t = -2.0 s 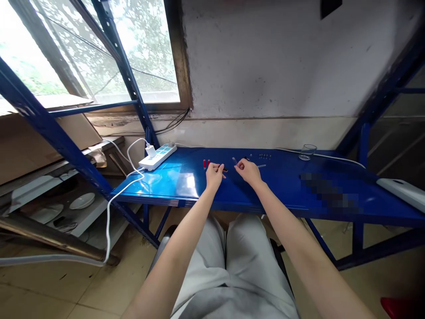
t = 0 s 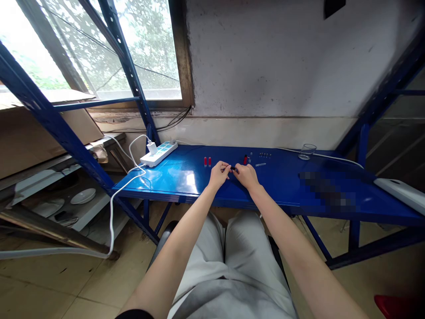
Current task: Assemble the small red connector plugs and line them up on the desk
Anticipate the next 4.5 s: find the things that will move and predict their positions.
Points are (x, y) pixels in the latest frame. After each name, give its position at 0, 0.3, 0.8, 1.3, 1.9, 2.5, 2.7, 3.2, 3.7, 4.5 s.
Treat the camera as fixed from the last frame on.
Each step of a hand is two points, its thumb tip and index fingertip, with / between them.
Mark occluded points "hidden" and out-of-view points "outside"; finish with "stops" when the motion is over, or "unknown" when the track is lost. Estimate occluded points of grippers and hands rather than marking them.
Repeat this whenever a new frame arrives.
black connector sleeve: (231, 169) (231, 160) (218, 159) (214, 160) stops
silver metal plug pin: (232, 163) (232, 162) (218, 162) (214, 165) stops
left hand: (231, 167)/(229, 169) (231, 155)/(231, 157) (215, 156)/(218, 158) (210, 158)/(215, 157) (211, 158)/(215, 158) (213, 159)/(217, 157) (218, 160)/(222, 155) (241, 168)/(244, 156) (246, 167)/(246, 156) (240, 164)/(240, 163)
right hand: (235, 170)/(236, 173) (235, 168)/(235, 166) (235, 168)/(235, 167) (235, 168)/(235, 168) (236, 168)/(235, 170) (236, 168)/(236, 169) (245, 164)/(244, 165) (259, 165)/(259, 160) (256, 166)/(257, 166) (260, 170)/(262, 170)

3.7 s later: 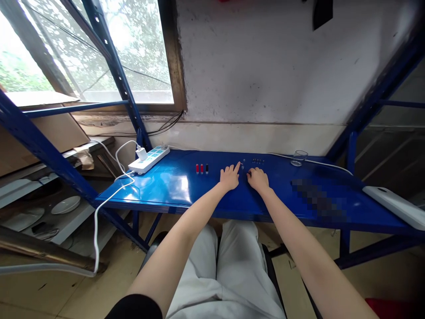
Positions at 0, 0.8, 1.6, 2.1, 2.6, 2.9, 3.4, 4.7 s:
red connector sleeve: (236, 169) (234, 171) (225, 171) (224, 171) (232, 173) (232, 174) (234, 175) (215, 168)
silver metal plug pin: hidden (250, 174) (234, 172) (232, 174) (236, 176) hidden hidden hidden
left hand: (238, 175)/(239, 163) (232, 171)/(233, 171) (222, 172)/(220, 171) (220, 171)/(220, 169) (228, 176)/(229, 169) (228, 177)/(230, 169) (229, 179)/(232, 169) (202, 172)/(201, 169)
right hand: (249, 173)/(250, 173) (253, 177)/(255, 177) (239, 175)/(238, 177) (238, 176)/(237, 179) (237, 176)/(236, 178) (236, 179)/(236, 177) (235, 178)/(236, 179) (213, 173)/(215, 174)

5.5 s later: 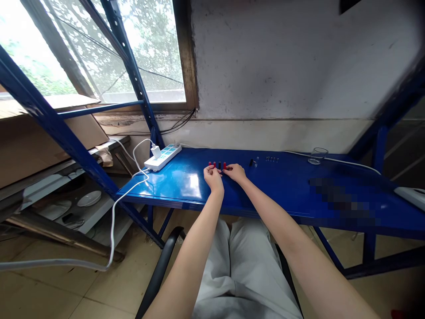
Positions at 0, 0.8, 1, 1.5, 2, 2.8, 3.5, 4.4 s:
black connector sleeve: (252, 163) (252, 163) (252, 163) (248, 163) (244, 173) (240, 170) (241, 171) (243, 173)
silver metal plug pin: (256, 165) (256, 165) (257, 164) hidden hidden (245, 171) (245, 172) hidden
left hand: (215, 169)/(213, 167) (225, 168)/(226, 167) (227, 169)/(229, 168) (230, 171)/(231, 168) (243, 175)/(245, 169) (237, 171)/(239, 169) (240, 172)/(240, 170) (242, 175)/(242, 174)
right hand: (223, 170)/(224, 170) (257, 168)/(260, 166) (251, 168)/(258, 165) (246, 165)/(248, 166) (246, 173)/(243, 172) (246, 170)/(247, 172) (248, 172)/(247, 172) (246, 174)/(244, 168)

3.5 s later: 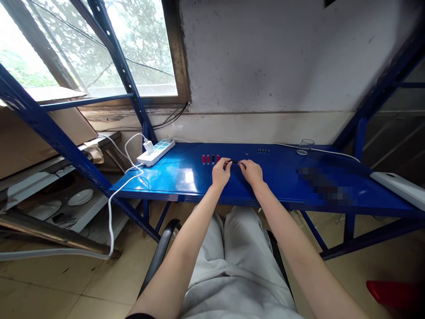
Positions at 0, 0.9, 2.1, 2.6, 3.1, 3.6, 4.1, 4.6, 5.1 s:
black connector sleeve: (233, 162) (235, 164) (225, 157) stops
silver metal plug pin: (237, 162) hidden hidden hidden hidden hidden hidden hidden (223, 163)
left hand: (232, 163)/(232, 161) (234, 166)/(234, 165) (208, 160)/(211, 159) (207, 160)/(211, 159) (217, 159)/(223, 166) (221, 160)/(224, 169) (221, 160)/(224, 169) (218, 158)/(222, 167) (211, 156)/(215, 165)
right hand: (240, 163)/(239, 163) (239, 166)/(237, 160) (223, 162)/(225, 162) (223, 165)/(226, 163) (245, 160)/(242, 162) (242, 163)/(239, 166) (241, 164)/(239, 167) (240, 165)/(238, 167) (228, 166)/(230, 166)

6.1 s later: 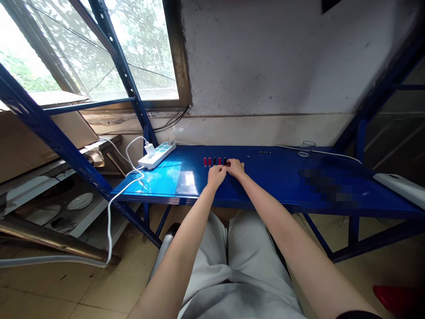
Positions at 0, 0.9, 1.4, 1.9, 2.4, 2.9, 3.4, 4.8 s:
black connector sleeve: (225, 161) (233, 165) (233, 165) (233, 166) (233, 166) (232, 166) (232, 166) hidden
left hand: (224, 169)/(224, 177) (228, 166)/(229, 163) (230, 167)/(230, 164) (230, 166)/(229, 166) (229, 165)/(229, 168) (227, 162)/(227, 170) (230, 163)/(231, 163) (229, 162)/(228, 172)
right hand: (225, 166)/(226, 167) (242, 163)/(237, 157) (240, 162)/(238, 170) (240, 162)/(241, 170) (239, 162)/(239, 170) (238, 163)/(238, 171) (240, 162)/(240, 170) (247, 159)/(245, 168)

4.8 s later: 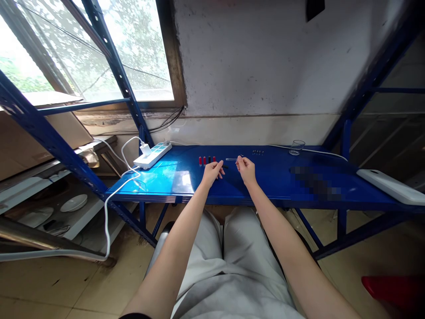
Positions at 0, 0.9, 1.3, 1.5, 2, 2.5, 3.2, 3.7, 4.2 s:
silver metal plug pin: (231, 159) (224, 162) (227, 162) (228, 163) (233, 157) (244, 149) hidden hidden hidden
left hand: (222, 161)/(222, 170) (225, 164)/(224, 170) (225, 165)/(227, 169) (225, 165)/(228, 171) (220, 162)/(223, 162) (225, 167)/(228, 170) (227, 168)/(228, 172) (226, 168)/(228, 172) (206, 159)/(211, 163)
right hand: (240, 157)/(238, 166) (225, 169)/(226, 171) (224, 171)/(227, 172) (224, 172)/(228, 172) (226, 163)/(230, 165) (240, 154)/(241, 155) (242, 157)/(242, 157) (243, 159)/(244, 158) (228, 162)/(226, 159)

